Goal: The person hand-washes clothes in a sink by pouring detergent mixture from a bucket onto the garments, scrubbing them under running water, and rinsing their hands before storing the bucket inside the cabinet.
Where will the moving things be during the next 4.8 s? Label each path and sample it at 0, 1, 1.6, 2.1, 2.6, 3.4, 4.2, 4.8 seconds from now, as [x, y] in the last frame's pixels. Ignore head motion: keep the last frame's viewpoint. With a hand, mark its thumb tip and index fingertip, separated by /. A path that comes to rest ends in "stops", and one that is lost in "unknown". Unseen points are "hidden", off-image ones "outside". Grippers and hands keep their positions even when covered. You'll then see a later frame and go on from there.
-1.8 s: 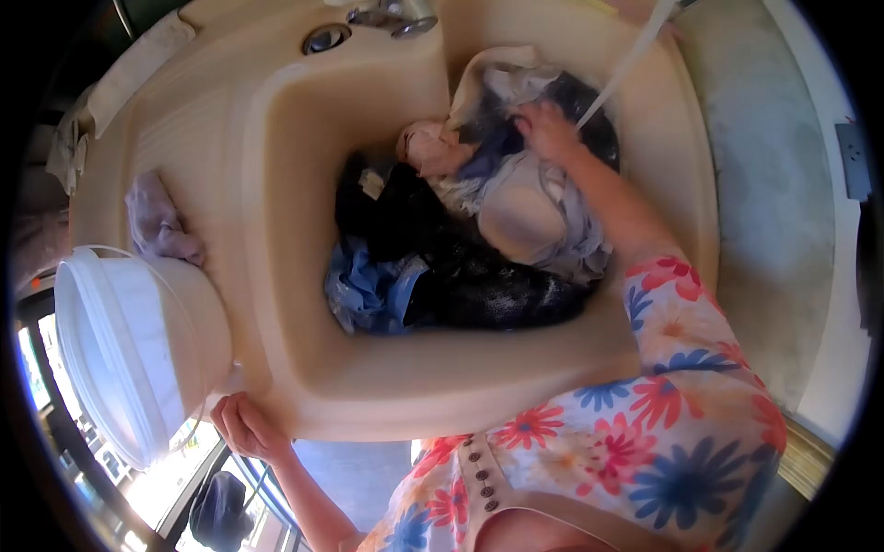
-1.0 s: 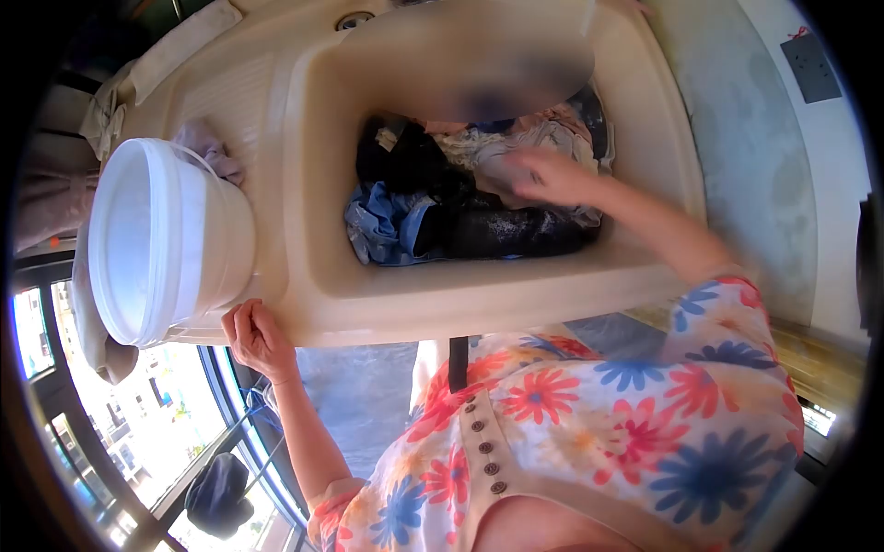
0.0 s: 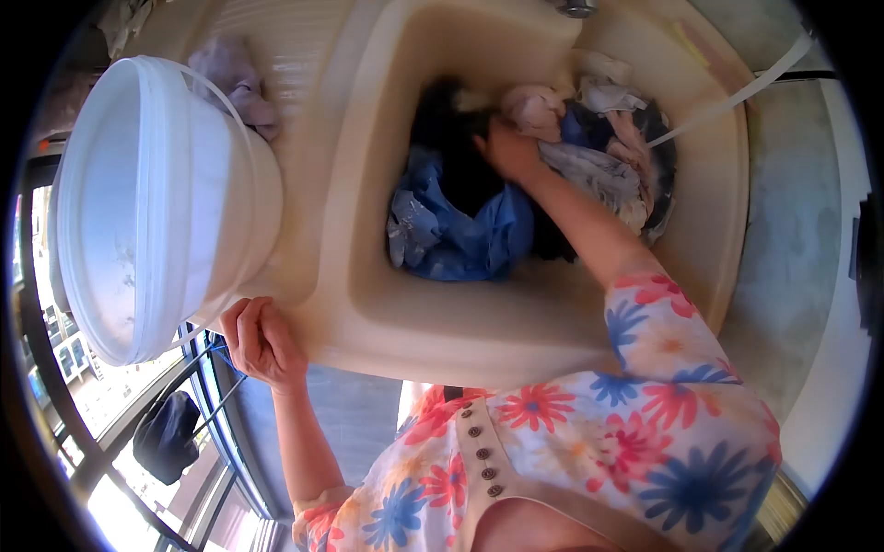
blue garment: [449, 232] [449, 232] [431, 234] [544, 198] [484, 167] [483, 190] [449, 194] [449, 194]
black garment: [472, 168] [534, 248] [557, 247] stops
right hand: [473, 145]/[493, 125] [571, 237]/[567, 220] [408, 175]/[405, 136] [584, 178]/[588, 151] [440, 180]/[450, 179] [441, 236]/[429, 210] [632, 184]/[650, 170] [651, 143]/[649, 145]

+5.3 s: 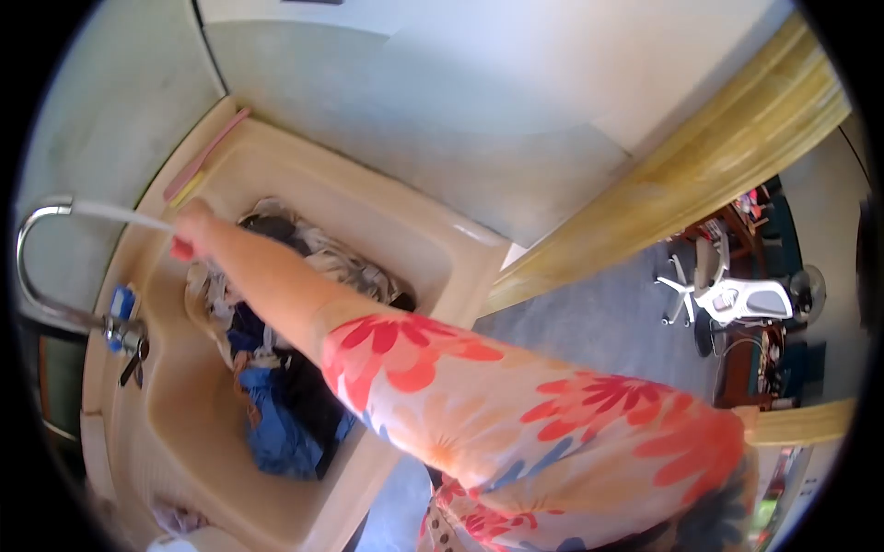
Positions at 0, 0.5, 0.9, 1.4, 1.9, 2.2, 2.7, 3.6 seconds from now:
cream bra: [197, 301] [197, 301] [197, 301] [197, 301] [197, 301] [233, 339] [243, 355] [251, 384]
tan orange garment: [243, 379] [243, 379] [243, 379] [243, 379] [243, 379] [243, 379] [243, 379] [270, 417]
pale pink garment: [251, 286] [251, 286] [251, 286] [237, 330] [224, 342] [216, 406] stops

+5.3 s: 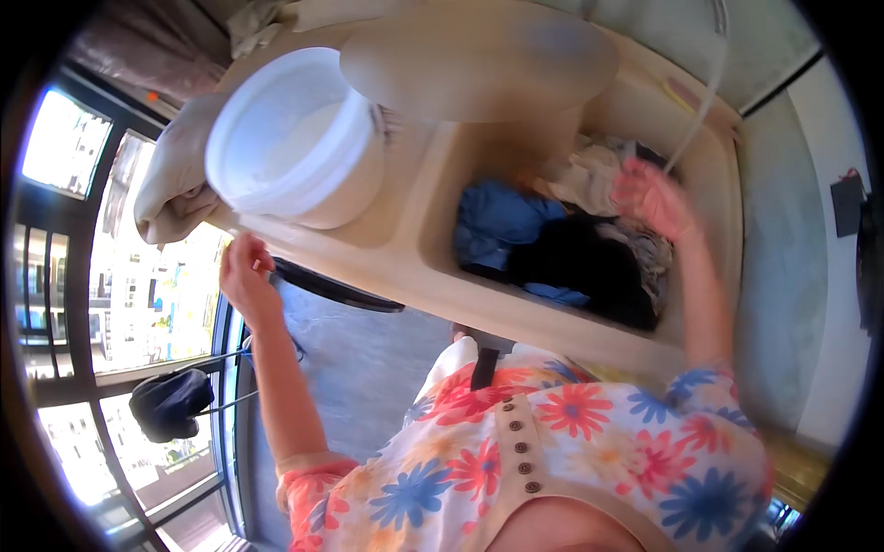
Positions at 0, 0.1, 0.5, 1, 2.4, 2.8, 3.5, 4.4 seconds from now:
white plastic bucket: [296, 138] [296, 138] [316, 139] [363, 120] [400, 61] stops
white patterned garment: [646, 251] [646, 251] [646, 251] [646, 251] [646, 251] [646, 251] [620, 235] [618, 245]
left hand: [239, 233]/[251, 231] [190, 206]/[209, 204] [223, 145]/[222, 128] [262, 119]/[254, 97] [316, 27]/[317, 36] [353, 233]/[351, 222] [360, 240]/[363, 234] [354, 235]/[359, 230]
right hand: [629, 185]/[615, 183] [609, 216]/[610, 209] [537, 82]/[528, 83] [355, 171]/[364, 156] [642, 159]/[634, 167] [671, 224]/[665, 231] [589, 229]/[590, 231] [602, 292]/[595, 288]

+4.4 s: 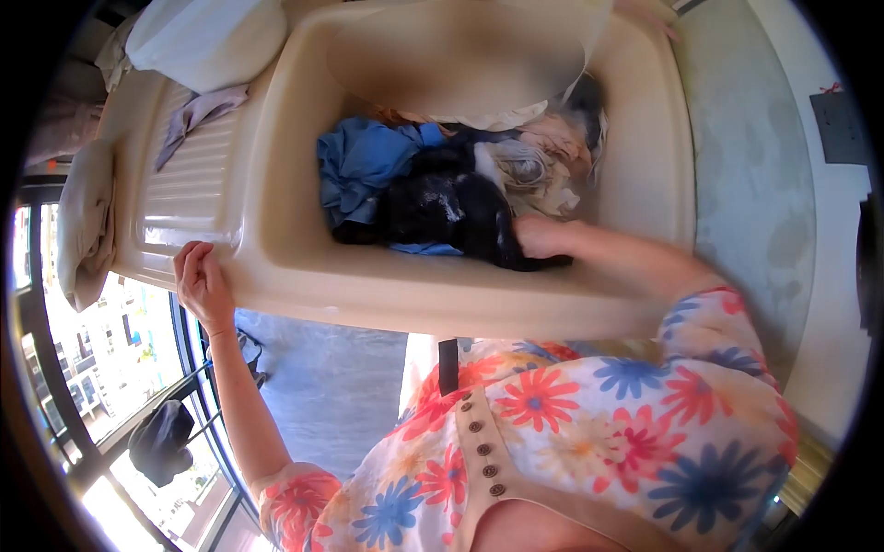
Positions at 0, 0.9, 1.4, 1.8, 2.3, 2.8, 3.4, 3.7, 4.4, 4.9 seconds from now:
white patterned garment: [525, 177] [522, 177] [494, 155] [490, 162] [493, 115] [489, 188] [520, 199] [532, 190] [579, 134] [493, 94]
right hand: [517, 235]/[511, 229] [522, 216]/[502, 189] [533, 201]/[530, 190] [520, 210]/[534, 209] [557, 86]/[554, 90] [469, 171]/[475, 167] [553, 174]/[554, 177] [564, 126]/[570, 129] [644, 27]/[620, 34] [445, 110]/[450, 113]

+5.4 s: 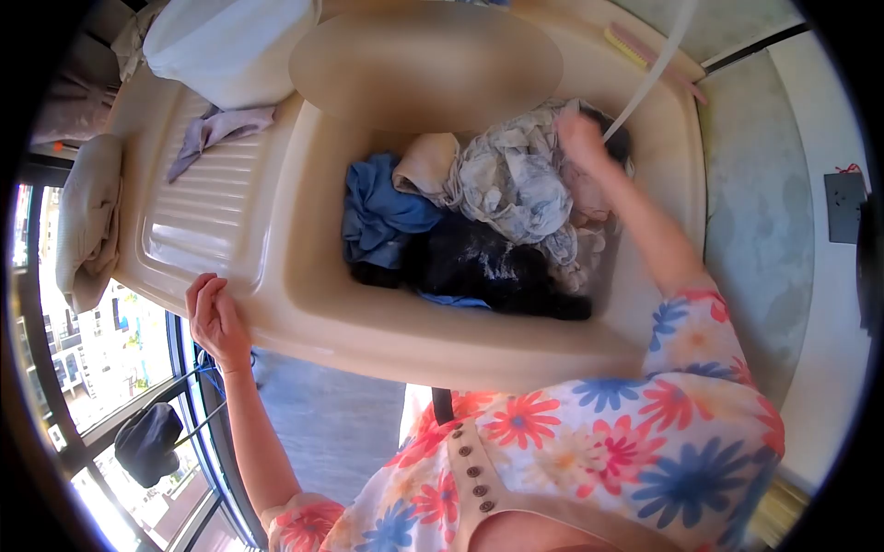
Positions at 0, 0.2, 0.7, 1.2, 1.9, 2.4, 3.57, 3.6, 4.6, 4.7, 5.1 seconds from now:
blue garment: [381, 208] [381, 208] [381, 208] [381, 208] [381, 208] [381, 208] [381, 208] [381, 208] [477, 234] [507, 217] [392, 210]
white patterned garment: [514, 179] [507, 175] [500, 194] stops
light grey garment: [565, 151] [565, 151] [565, 151] [557, 125] [512, 135] stops
dark grey garment: [612, 142] [612, 142] [612, 142] [612, 142] [570, 192] [592, 155] [577, 134] stops
right hand: [555, 121]/[558, 125] [519, 144]/[522, 141] [551, 168]/[547, 155] [551, 136]/[557, 137] [506, 218]/[523, 217] [534, 179]/[543, 160] [462, 156]/[466, 136] [446, 159]/[449, 134] [540, 219]/[533, 209] [569, 185]/[566, 170] [407, 212]/[404, 182]

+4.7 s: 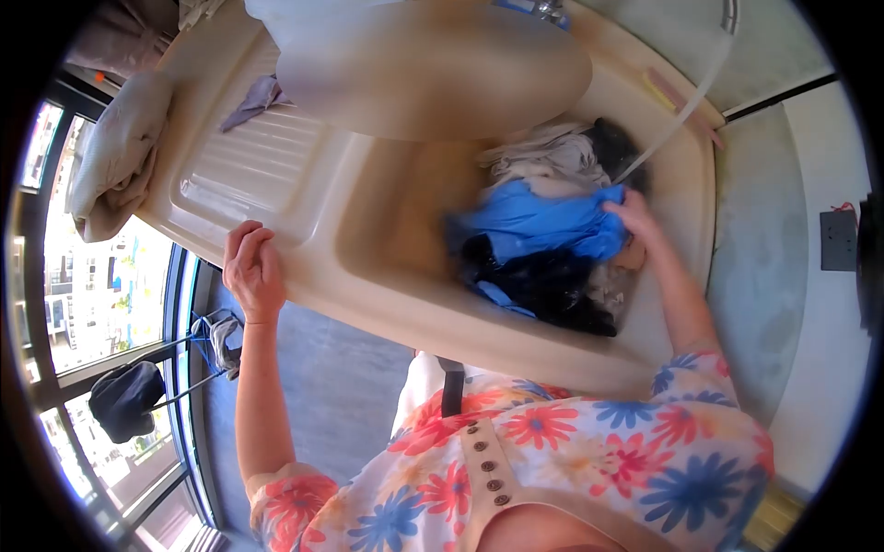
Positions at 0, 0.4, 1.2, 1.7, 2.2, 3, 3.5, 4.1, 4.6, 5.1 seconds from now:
blue garment: [541, 224] [433, 204] [455, 201] stops
light grey garment: [552, 155] [552, 155] [575, 205] [628, 261] [601, 157] [568, 233] [588, 221] [584, 171] stops
right hand: [598, 204]/[596, 191] [445, 208]/[446, 182] [573, 193]/[570, 194] [641, 217]/[639, 216] [566, 179]/[567, 179] [557, 269]/[558, 255] [603, 197]/[605, 183] [588, 167]/[594, 164] [559, 248]/[580, 223] [524, 297]/[517, 250]

